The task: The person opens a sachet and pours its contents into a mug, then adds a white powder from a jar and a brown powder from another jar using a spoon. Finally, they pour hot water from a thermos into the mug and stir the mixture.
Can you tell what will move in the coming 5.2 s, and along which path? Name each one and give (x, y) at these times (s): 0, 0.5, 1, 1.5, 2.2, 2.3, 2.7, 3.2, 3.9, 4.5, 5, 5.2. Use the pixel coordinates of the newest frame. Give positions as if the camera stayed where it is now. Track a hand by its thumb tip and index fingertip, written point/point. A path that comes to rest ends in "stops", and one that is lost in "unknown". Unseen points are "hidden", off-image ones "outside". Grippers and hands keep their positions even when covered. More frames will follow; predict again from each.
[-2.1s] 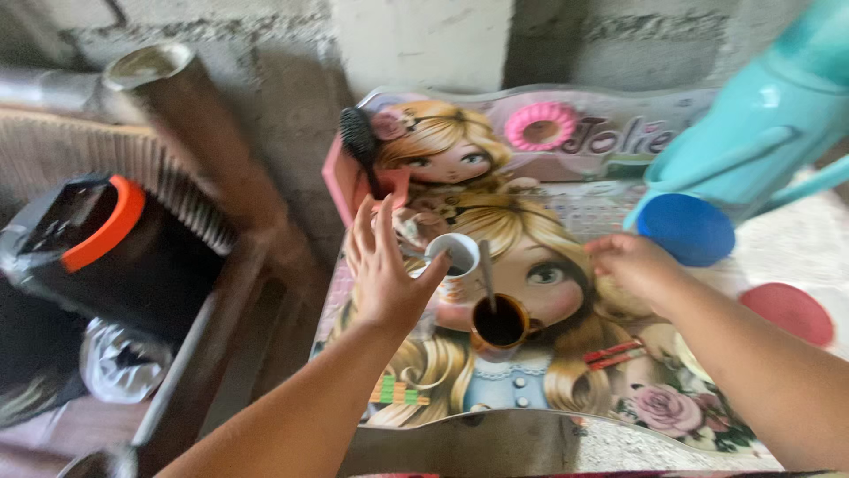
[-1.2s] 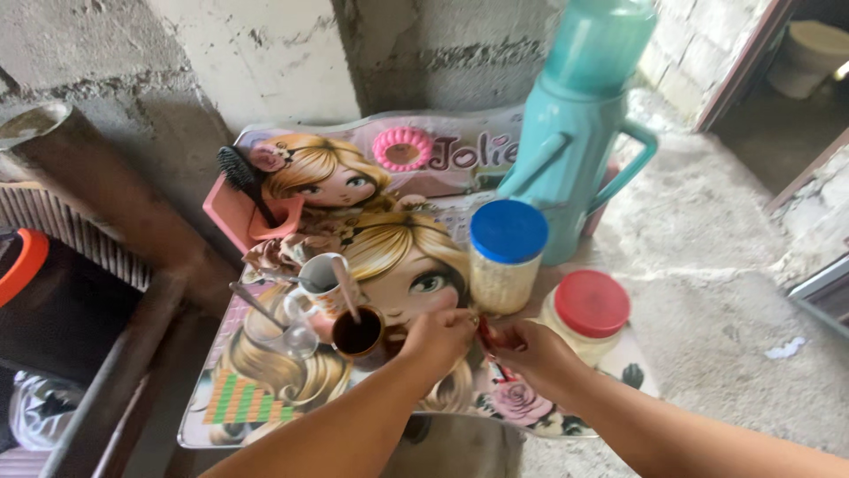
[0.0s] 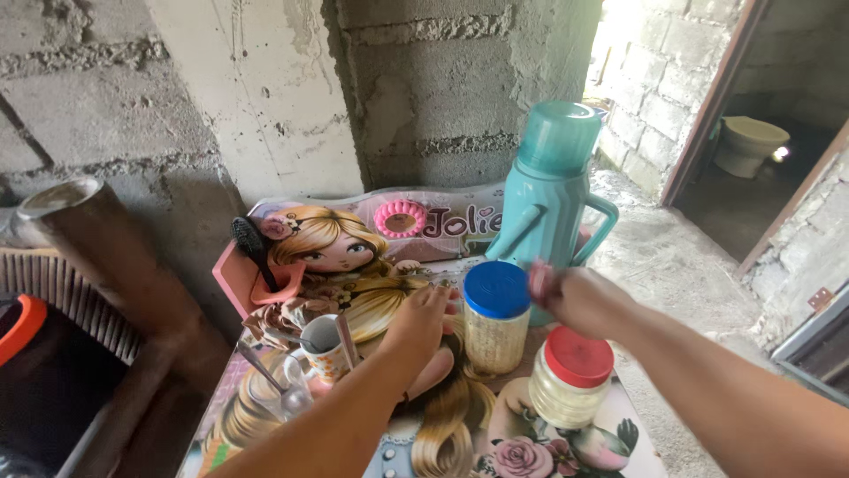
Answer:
red coffee sachet: (539, 284) (513, 307) (498, 294) (496, 272) (482, 304) (473, 302) (484, 315) (473, 320) (447, 330) (420, 362) (414, 351) (414, 337)
left hand: (444, 293)/(454, 301) (435, 282)/(442, 294) (423, 300)/(446, 281) (477, 299)/(475, 315) (498, 275)/(493, 285) (496, 266)/(494, 271) (484, 281)/(483, 274) (471, 283)/(468, 281) (439, 306)/(432, 301) (411, 340)/(414, 351) (401, 336)/(407, 341) (391, 320)/(396, 333)
right hand: (537, 288)/(533, 292) (513, 291)/(524, 298) (525, 269)/(528, 277) (528, 244)/(517, 254) (505, 269)/(508, 277) (506, 265)/(502, 272) (494, 277)/(495, 274) (479, 267)/(492, 281) (461, 288)/(460, 305) (460, 322)/(458, 332) (439, 343)/(427, 381) (418, 328)/(411, 339)

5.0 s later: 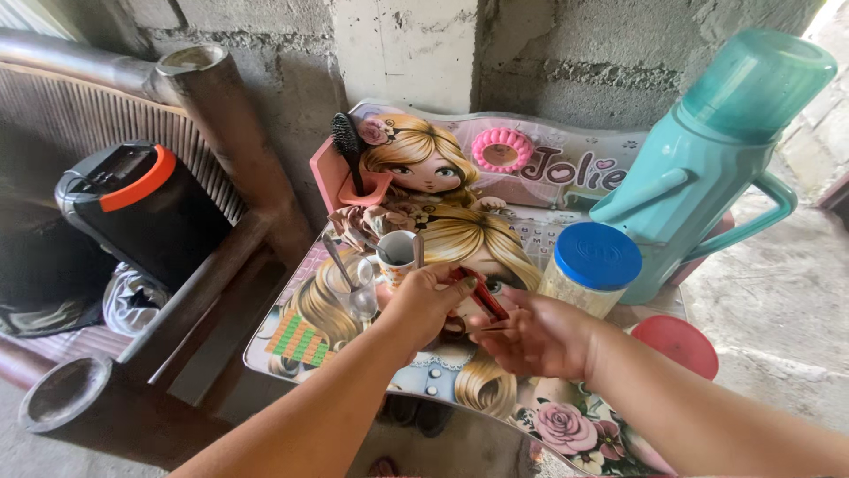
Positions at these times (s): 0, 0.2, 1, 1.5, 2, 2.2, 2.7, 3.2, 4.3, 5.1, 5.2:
red coffee sachet: (483, 297) (486, 284) (424, 218) (428, 223) (422, 223) (422, 223) (425, 223) (443, 230) (419, 227) (437, 223) (444, 222)
metal spoon: (373, 247) (373, 247) (373, 235) (374, 230) (367, 228) (363, 227) (369, 234) (371, 237) (377, 239) (383, 246) (385, 246)
left hand: (475, 280)/(478, 286) (468, 261)/(468, 275) (386, 224)/(407, 220) (359, 230)/(364, 234) (367, 231)/(372, 235) (362, 228)/(376, 229) (364, 231)/(374, 233) (362, 234)/(370, 233) (355, 220)/(367, 226) stops
right hand: (511, 296)/(487, 330) (491, 274)/(481, 283) (442, 216)/(440, 219) (436, 220)/(435, 217) (426, 223)/(426, 216) (425, 226)/(427, 218) (429, 226)/(433, 219) (452, 232)/(451, 232) (422, 229)/(423, 220) (446, 222)/(442, 224) (456, 225)/(454, 225)

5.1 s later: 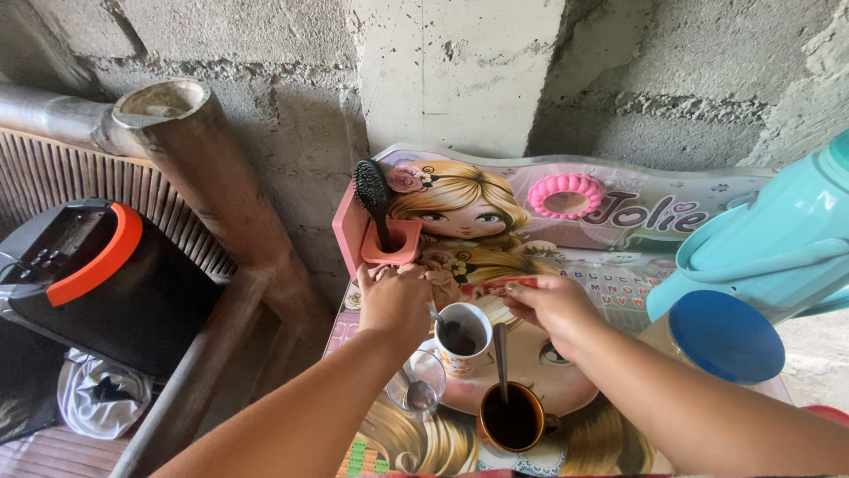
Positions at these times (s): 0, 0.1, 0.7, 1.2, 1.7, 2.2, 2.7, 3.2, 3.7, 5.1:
red coffee sachet: (501, 287) (506, 283) (521, 363) (522, 366) (515, 375) (519, 369) (519, 370) (517, 374) (518, 382) (523, 378)
left hand: (413, 302)/(425, 306) (414, 304)/(424, 305) (508, 356)/(506, 347) (511, 412)/(508, 401) (505, 402)/(498, 397) (505, 407)/(495, 399) (507, 412)/(505, 400) (502, 419)/(501, 409) (504, 412)/(495, 408) (510, 409)/(500, 404)
right hand: (514, 287)/(507, 287) (523, 287)/(518, 286) (551, 367)/(540, 359) (552, 382)/(541, 369) (551, 389)/(542, 379) (545, 385)/(537, 376) (544, 390)/(531, 379) (540, 390)/(533, 384) (532, 407)/(521, 385) (545, 396)/(535, 384)

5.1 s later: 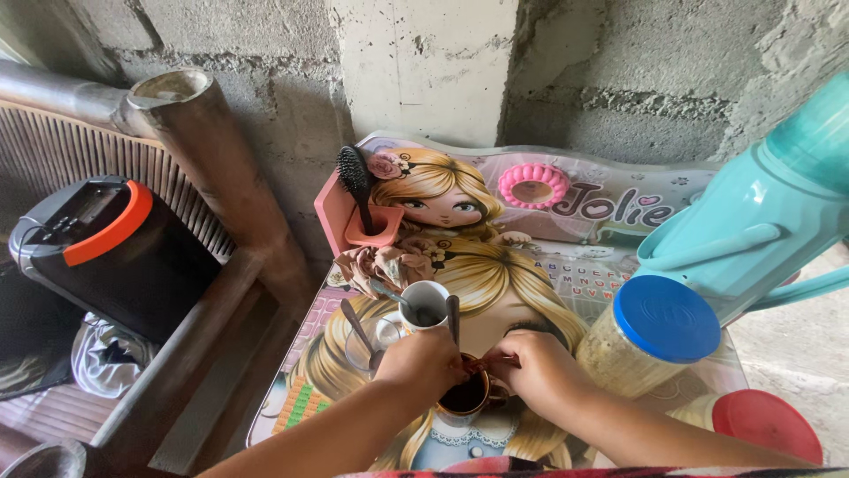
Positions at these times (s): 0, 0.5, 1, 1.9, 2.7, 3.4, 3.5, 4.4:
red coffee sachet: (488, 361) (490, 356) (496, 354) (492, 390) (580, 422) stops
clear jar of white powder: (698, 418) (698, 418) (698, 418) (698, 418) (698, 418) outside (848, 472) (807, 457)
red jar lid: (767, 426) (767, 426) (767, 426) (767, 426) (767, 426) (841, 406) outside (827, 363)
left hand: (460, 380)/(453, 376) (460, 371)/(452, 364) (448, 367)/(445, 361) (431, 394)/(445, 370) (554, 392)/(562, 389) outside/(805, 378) outside/(777, 342) (821, 476)/(798, 386)
right hand: (491, 369)/(485, 357) (490, 365)/(486, 353) (506, 362)/(506, 353) (513, 407)/(523, 402) (638, 403)/(628, 383) (826, 399)/(804, 367) outside/(827, 355) outside/(785, 280)

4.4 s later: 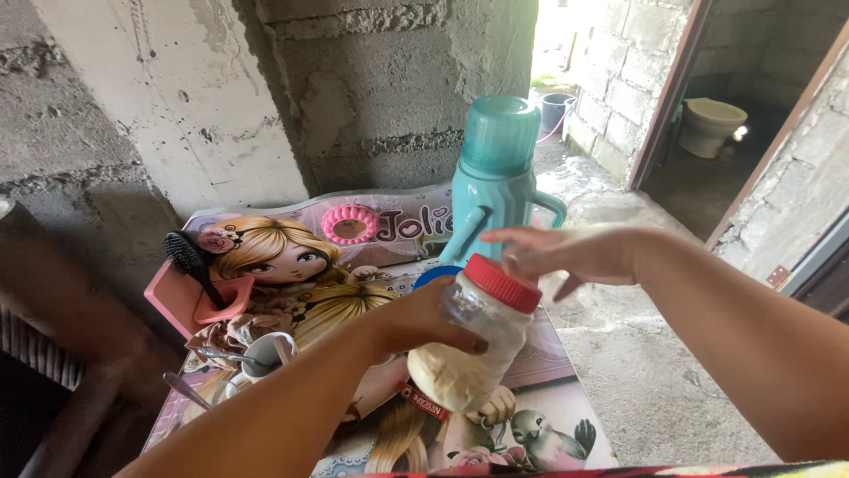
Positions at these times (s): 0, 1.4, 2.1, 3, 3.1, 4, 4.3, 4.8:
clear jar of white powder: (467, 345) (355, 320) (156, 305) (91, 368) (86, 365) (88, 361) (94, 360) (111, 353)
red jar lid: (501, 283) (438, 287) (446, 287) stops
metal spoon: (190, 393) (190, 393) (190, 393) (179, 333) (187, 296) (149, 335) (159, 324) (191, 338)
left hand: (480, 355)/(496, 305) (367, 317)/(339, 275) (161, 312)/(145, 261) (107, 409)/(62, 350) (104, 408)/(57, 342) (90, 413)/(71, 317) (93, 410)/(77, 311) (109, 403)/(92, 313)
right hand: (501, 276)/(482, 237) (443, 318)/(434, 253) (286, 298)/(284, 282) (226, 300)/(224, 300) (240, 261)/(239, 264) (188, 317)/(181, 322) (207, 300)/(204, 302) (233, 317)/(230, 319)

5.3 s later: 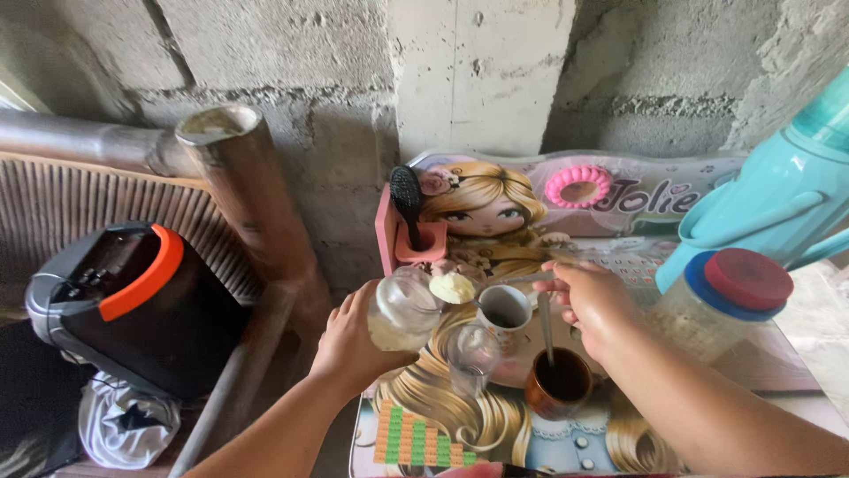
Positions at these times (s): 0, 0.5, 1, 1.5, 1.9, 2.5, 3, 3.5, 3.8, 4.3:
clear jar of white powder: (403, 312) (404, 347) (415, 345) (415, 313) (409, 314) (427, 310) (415, 336) (416, 335) (411, 326) (437, 288)
metal spoon: (497, 283) (503, 328) (500, 289) (437, 303) (471, 292) (492, 293) (517, 314) (530, 310) (515, 299) (462, 272)
left hand: (413, 363)/(378, 280) (423, 376)/(373, 316) (429, 375)/(394, 308) (423, 360)/(401, 272) (418, 360)/(390, 279) (438, 353)/(406, 277) (432, 364)/(388, 303) (434, 362)/(391, 304) (429, 359)/(387, 294) (445, 334)/(413, 248)
right hand: (563, 270)/(550, 270) (529, 321)/(522, 313) (562, 265)/(543, 269) (445, 300)/(437, 295) (508, 265)/(493, 273) (556, 271)/(539, 274) (554, 288)/(547, 290) (571, 285)/(562, 286) (556, 278)/(548, 271) (486, 267)/(476, 255)

